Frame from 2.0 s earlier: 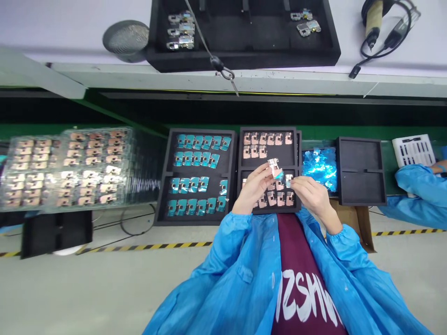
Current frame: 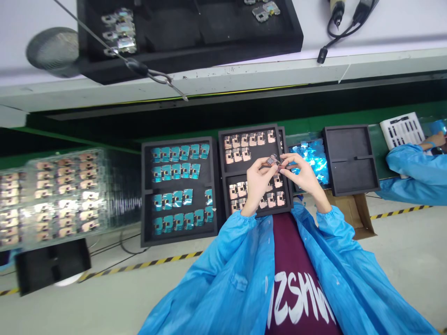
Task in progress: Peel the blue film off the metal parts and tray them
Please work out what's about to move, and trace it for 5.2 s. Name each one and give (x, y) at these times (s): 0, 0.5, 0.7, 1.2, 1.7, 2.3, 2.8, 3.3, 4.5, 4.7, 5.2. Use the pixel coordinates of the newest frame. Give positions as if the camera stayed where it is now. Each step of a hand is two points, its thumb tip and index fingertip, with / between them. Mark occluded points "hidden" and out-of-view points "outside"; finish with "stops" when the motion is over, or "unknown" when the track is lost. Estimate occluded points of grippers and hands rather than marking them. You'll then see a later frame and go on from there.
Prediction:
small copper-colored metal part: (275, 163) (271, 164) (269, 163) (269, 167) (269, 169) (269, 170) (268, 170) (263, 167) (255, 152) stops
left hand: (278, 165)/(273, 161) (275, 165)/(267, 162) (274, 165)/(266, 162) (273, 168)/(265, 166) (272, 170)/(264, 167) (273, 170)/(265, 169) (281, 174)/(271, 169) (272, 174)/(265, 171) (216, 177)/(219, 176) (199, 175)/(205, 174) (200, 168)/(185, 165)
right hand: (281, 170)/(282, 167) (279, 171)/(280, 171) (277, 169)/(279, 171) (275, 167)/(280, 171) (275, 168)/(281, 173) (279, 167)/(278, 173) (275, 170)/(276, 172) (269, 170)/(270, 174) (258, 154)/(260, 155) (258, 153)/(262, 154) (277, 164)/(278, 164)

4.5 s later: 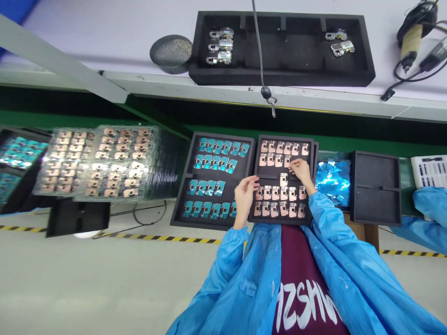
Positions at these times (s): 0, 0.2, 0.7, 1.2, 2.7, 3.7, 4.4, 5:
small copper-colored metal part: (223, 164) (223, 164) hidden hidden (293, 185) (294, 178) (297, 163) (297, 163)
blue film piece: hidden hidden hidden hidden hidden (294, 187) (333, 181) hidden
left hand: (256, 179)/(256, 178) (242, 173)/(244, 173) (237, 165)/(225, 159) unknown
right hand: (289, 163)/(291, 165) (290, 163)/(293, 165) (312, 179)/(310, 179) (313, 184)/(310, 184) (298, 182)/(296, 181) (304, 191)/(294, 189) (335, 177)/(331, 180) (340, 185)/(347, 179)

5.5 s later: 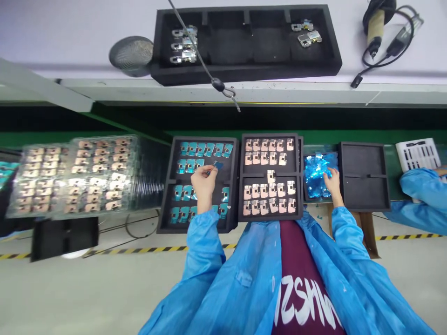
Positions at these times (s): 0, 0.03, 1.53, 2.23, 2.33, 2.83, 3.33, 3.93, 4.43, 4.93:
small copper-colored metal part: hidden hidden (298, 172) (290, 170) (286, 167) (284, 160) (285, 160) hidden hidden hidden
empty black divided tray: (365, 176) (365, 176) (365, 176) (365, 176) (365, 176) (365, 176) (365, 176) (364, 179) (385, 180) (274, 174)
blue film piece: hidden hidden hidden (292, 178) (291, 176) (320, 175) hidden hidden hidden hidden
right hand: (324, 174)/(326, 169) (325, 173)/(327, 168) (305, 173)/(301, 165) (302, 186)/(294, 184) (302, 189)/(294, 187) (320, 173)/(320, 173) (317, 174)/(316, 171) (339, 189)/(341, 185) (347, 194)/(350, 191) (295, 188)/(307, 173)

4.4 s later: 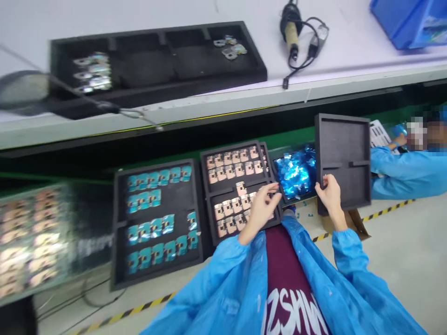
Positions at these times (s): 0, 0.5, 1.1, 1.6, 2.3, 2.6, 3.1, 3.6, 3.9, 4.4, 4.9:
empty black divided tray: (344, 164) (231, 189) (238, 187) (221, 195) (234, 189) stops
small copper-colored metal part: (192, 221) (192, 221) (194, 216) (197, 210) (233, 203) (241, 201) (257, 199) (253, 189) (251, 156) (253, 151) (255, 151)
blue film piece: hidden hidden hidden hidden hidden hidden hidden (255, 196) (299, 175) hidden hidden
left hand: (279, 194)/(278, 187) (214, 193)/(214, 185) (190, 224)/(187, 220) (189, 218)/(188, 214) (228, 207)/(232, 204) (238, 201)/(240, 199) (256, 199)/(258, 195) (251, 190)/(253, 188) (248, 158)/(247, 156) (246, 154)/(245, 149) unknown
right hand: (318, 185)/(320, 182) (264, 193)/(273, 175) (265, 191)/(269, 177) (240, 203)/(241, 182) (228, 205)/(235, 202) (239, 196)/(242, 198) (261, 193)/(257, 190) (268, 200)/(261, 201) (297, 174)/(298, 175) (304, 168)/(303, 164) (300, 168)/(298, 167)

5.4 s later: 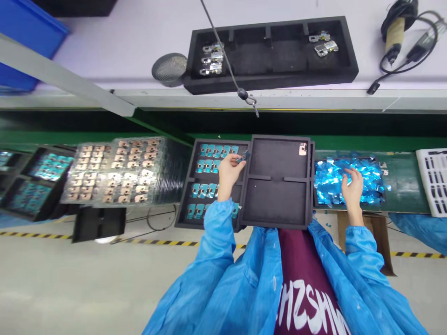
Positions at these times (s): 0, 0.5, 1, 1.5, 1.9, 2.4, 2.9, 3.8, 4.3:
small copper-colored metal part: (242, 158) (318, 182) (319, 185) (310, 178) (291, 157) (293, 149) stops
small copper-colored metal part: (234, 151) (234, 151) (234, 151) (234, 151) (234, 151) (234, 151) (247, 158) (282, 176) (295, 180)
blue film piece: hidden hidden hidden (310, 186) (338, 182) hidden hidden hidden hidden
left hand: (246, 162)/(243, 159) (323, 184)/(319, 181) (321, 183)/(318, 180) (311, 177)/(309, 176) (291, 156)/(286, 154) (291, 149)/(289, 143) (251, 148)/(253, 145) (284, 181)/(282, 177) (297, 182)/(295, 181)
right hand: (344, 176)/(342, 171) (324, 178)/(323, 172) (327, 179)/(322, 179) (320, 190)/(314, 189) (336, 182)/(335, 179) (340, 177)/(339, 174) (338, 178)/(337, 175) (288, 179)/(283, 169) (297, 178)/(298, 176)

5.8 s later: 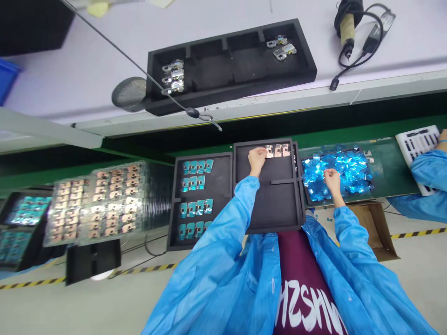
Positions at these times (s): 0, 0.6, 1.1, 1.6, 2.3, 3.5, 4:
small copper-colored metal part: (208, 166) (207, 164) (210, 169) (280, 183) (290, 185) (259, 156) (261, 154)
blue film piece: hidden hidden hidden hidden hidden (303, 177) (324, 177)
left hand: (265, 153)/(266, 151) (213, 167)/(213, 163) (214, 172)/(211, 173) (279, 187)/(277, 179) (290, 187)/(290, 183) (256, 157)/(257, 155) (256, 157)/(256, 156)
right hand: (325, 169)/(324, 171) (331, 174)/(333, 171) (326, 169)/(326, 164) (287, 186)/(284, 175) (290, 183)/(292, 181) (310, 176)/(309, 176) (322, 175)/(324, 175)

